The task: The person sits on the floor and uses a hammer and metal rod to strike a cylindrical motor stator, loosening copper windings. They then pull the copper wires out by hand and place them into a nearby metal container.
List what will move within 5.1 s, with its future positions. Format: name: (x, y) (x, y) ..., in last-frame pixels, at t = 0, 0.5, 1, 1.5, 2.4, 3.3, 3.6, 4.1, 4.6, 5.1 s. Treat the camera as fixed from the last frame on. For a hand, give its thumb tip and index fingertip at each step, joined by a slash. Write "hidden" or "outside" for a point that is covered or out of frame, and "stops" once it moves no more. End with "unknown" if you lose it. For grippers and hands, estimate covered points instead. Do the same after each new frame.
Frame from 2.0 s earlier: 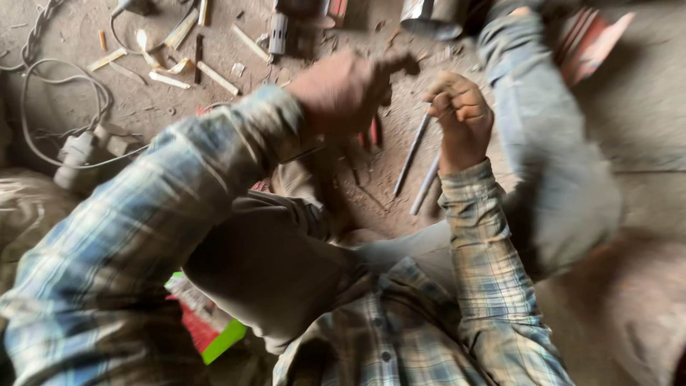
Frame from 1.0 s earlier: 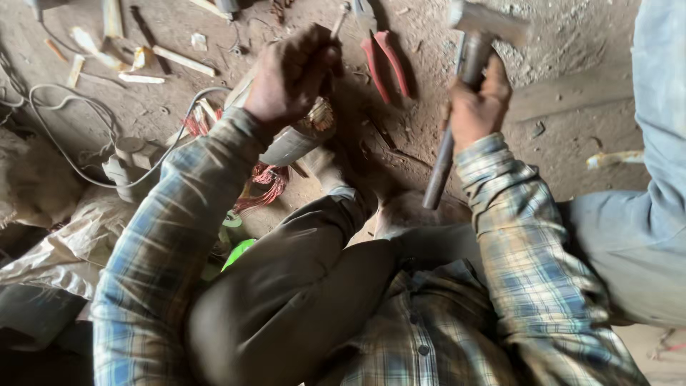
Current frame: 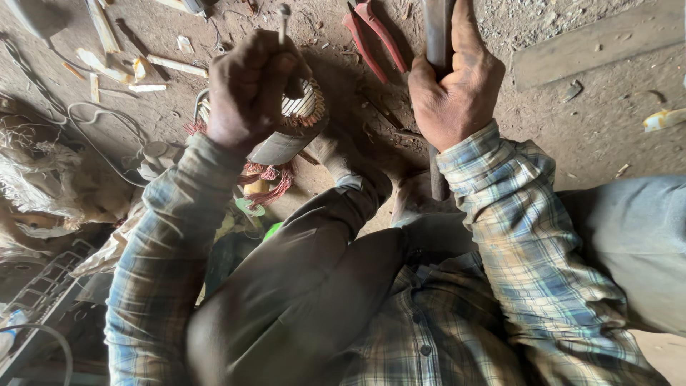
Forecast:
metal hammer: (437, 43) (434, 44) (441, 45) (470, 38) (614, 5) (510, 65) (486, 73) (485, 67) (486, 64) (560, 69)
thin metal rod: (283, 30) (298, 33) (308, 39) (352, 28) (365, 61) (313, 9) (302, 48) (313, 53) (326, 55) (361, 73)
left hand: (284, 53)/(294, 60) (297, 58)/(305, 63) (307, 63)/(313, 70) (343, 59)/(343, 52) (358, 79)/(365, 67) (321, 39)/(328, 33) (304, 68)/(311, 52) (316, 69)/(318, 63) (324, 72)/(326, 53) (354, 87)/(359, 80)
right hand: (427, 58)/outside (423, 52)/outside (434, 59)/outside (457, 54)/outside outside (480, 88)/(529, 12) (464, 83)/(511, 18) (460, 72)/(522, 3) (463, 72)/(519, 4) (559, 47)/outside

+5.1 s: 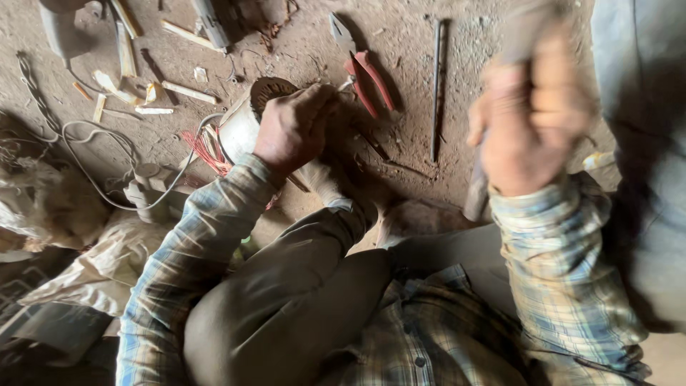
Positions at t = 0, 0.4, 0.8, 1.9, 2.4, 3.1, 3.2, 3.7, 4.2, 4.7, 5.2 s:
metal hammer: (509, 80) (475, 55) (418, 97) (442, 71) (471, 49) outside outside outside (545, 7) outside (512, 35)
thin metal rod: (341, 88) (337, 88) (344, 94) (352, 89) (353, 96) (319, 132) stops
motor stator with copper windings: (251, 120) (251, 120) (251, 120) (251, 120) (251, 120) (251, 120) (251, 120) (270, 159) (280, 164) (280, 166) (282, 172)
left hand: (335, 101)/(340, 95) (339, 105)/(341, 91) (347, 110)/(346, 94) (343, 106)/(339, 110) (346, 107)/(344, 111) (340, 122)/(325, 77) (304, 138)/(279, 94) (325, 180)/(274, 124) (334, 177)/(284, 127) (335, 182)/(287, 132) (337, 185)/(289, 138)
right hand: (504, 62)/(531, 1) (475, 72)/(484, 24) (417, 114)/(428, 67) (440, 91)/(435, 58) (470, 63)/(466, 40) outside (547, 4)/outside outside outside outside (494, 30)/(495, 15)

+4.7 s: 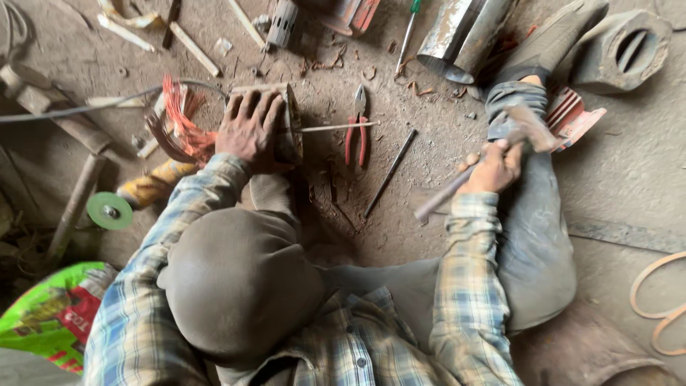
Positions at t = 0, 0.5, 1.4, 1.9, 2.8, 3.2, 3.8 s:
metal hammer: (506, 148) (466, 150) (414, 148) (429, 141) (405, 136) (422, 144) (461, 134)
motor stator with copper windings: (266, 124) (259, 130) (257, 131) (261, 135) (260, 129) (279, 124) (305, 120)
left hand: (292, 165)/(275, 96) (290, 168)/(269, 101) (291, 166)/(269, 99) (274, 139)/(275, 98) (271, 127)/(277, 92) (293, 116)/(302, 87) (323, 113)/(329, 82)
right hand: (489, 138)/(503, 130) (461, 141)/(462, 134) (415, 151)/(414, 144) (429, 140)/(428, 138) (399, 144)/(398, 132) (421, 146)/(424, 134) (445, 131)/(454, 131)

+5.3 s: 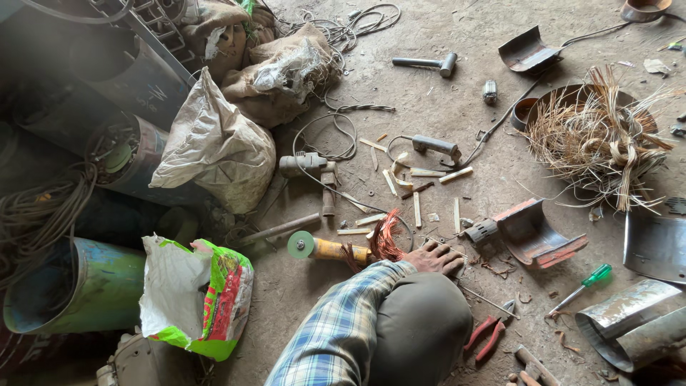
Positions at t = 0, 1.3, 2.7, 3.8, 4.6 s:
metal hammer: (531, 371) (531, 368) (487, 329) (494, 326) (565, 383)
motor stator with copper windings: (437, 264) (405, 253) stops
left hand: (450, 282)/(463, 260) (404, 257)/(426, 244) (406, 253)/(424, 240) stops
right hand: (514, 339)/(521, 342) (532, 364)/(532, 359) (492, 328)/(490, 316) (494, 327)/(495, 315) (554, 362)/(543, 359)

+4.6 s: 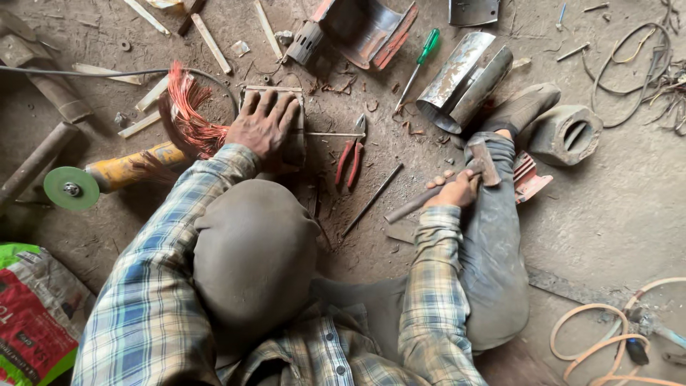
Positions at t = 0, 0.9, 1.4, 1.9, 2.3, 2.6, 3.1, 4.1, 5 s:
metal hammer: (463, 177) (422, 167) (422, 161) (420, 161) (372, 167) (453, 172) (453, 174) (433, 168) (385, 161)
motor stator with copper windings: (272, 127) (273, 129) (275, 129) (274, 130) (278, 128) (276, 129) (278, 130) (278, 127) (287, 127)
right hand: (452, 163)/(443, 165) (427, 162)/(425, 164) (425, 159)/(424, 157) (421, 162)/(419, 168) (376, 169)/(373, 157) (455, 161)/(451, 160) (457, 164)/(450, 165) (446, 159)/(439, 158) (387, 159)/(385, 150)

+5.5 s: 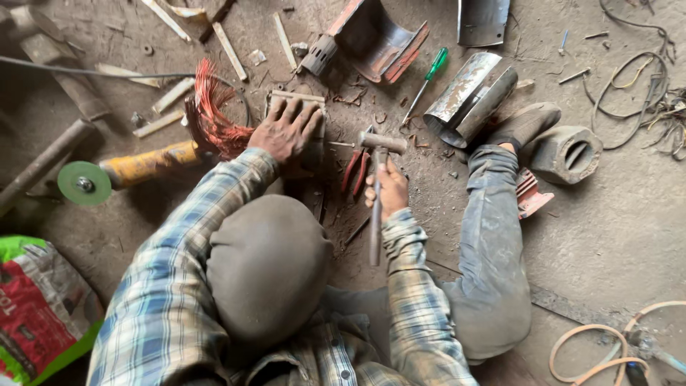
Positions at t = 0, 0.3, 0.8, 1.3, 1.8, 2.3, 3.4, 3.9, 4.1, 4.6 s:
metal hammer: (378, 168) (408, 195) (363, 199) (384, 178) stops
thin metal rod: (342, 144) (342, 144) (342, 144) (342, 144) (342, 144) (342, 144) (342, 144) (342, 144) (325, 127) (330, 126)
red-handled pliers: (357, 166) (357, 166) (357, 166) (357, 160) (358, 157) (373, 176) (348, 156) (332, 155) (334, 159) (340, 156)
left hand: (300, 133)/(315, 108) (309, 130)/(322, 102) (239, 135)/(233, 107) (242, 131)/(242, 125) (187, 177)/(177, 160) (148, 290)/(128, 280) (354, 155)/(366, 163) (348, 156)/(354, 175) (359, 167)/(357, 162) (361, 169)/(353, 153)
right hand: (377, 169)/(380, 152) (406, 186)/(410, 185) (392, 179)/(412, 170) (364, 157)/(370, 160) (361, 171)/(371, 161) (379, 166)/(376, 165) (358, 168)/(359, 163) (360, 173)/(353, 176) (360, 178)/(358, 190) (361, 178)/(353, 177)

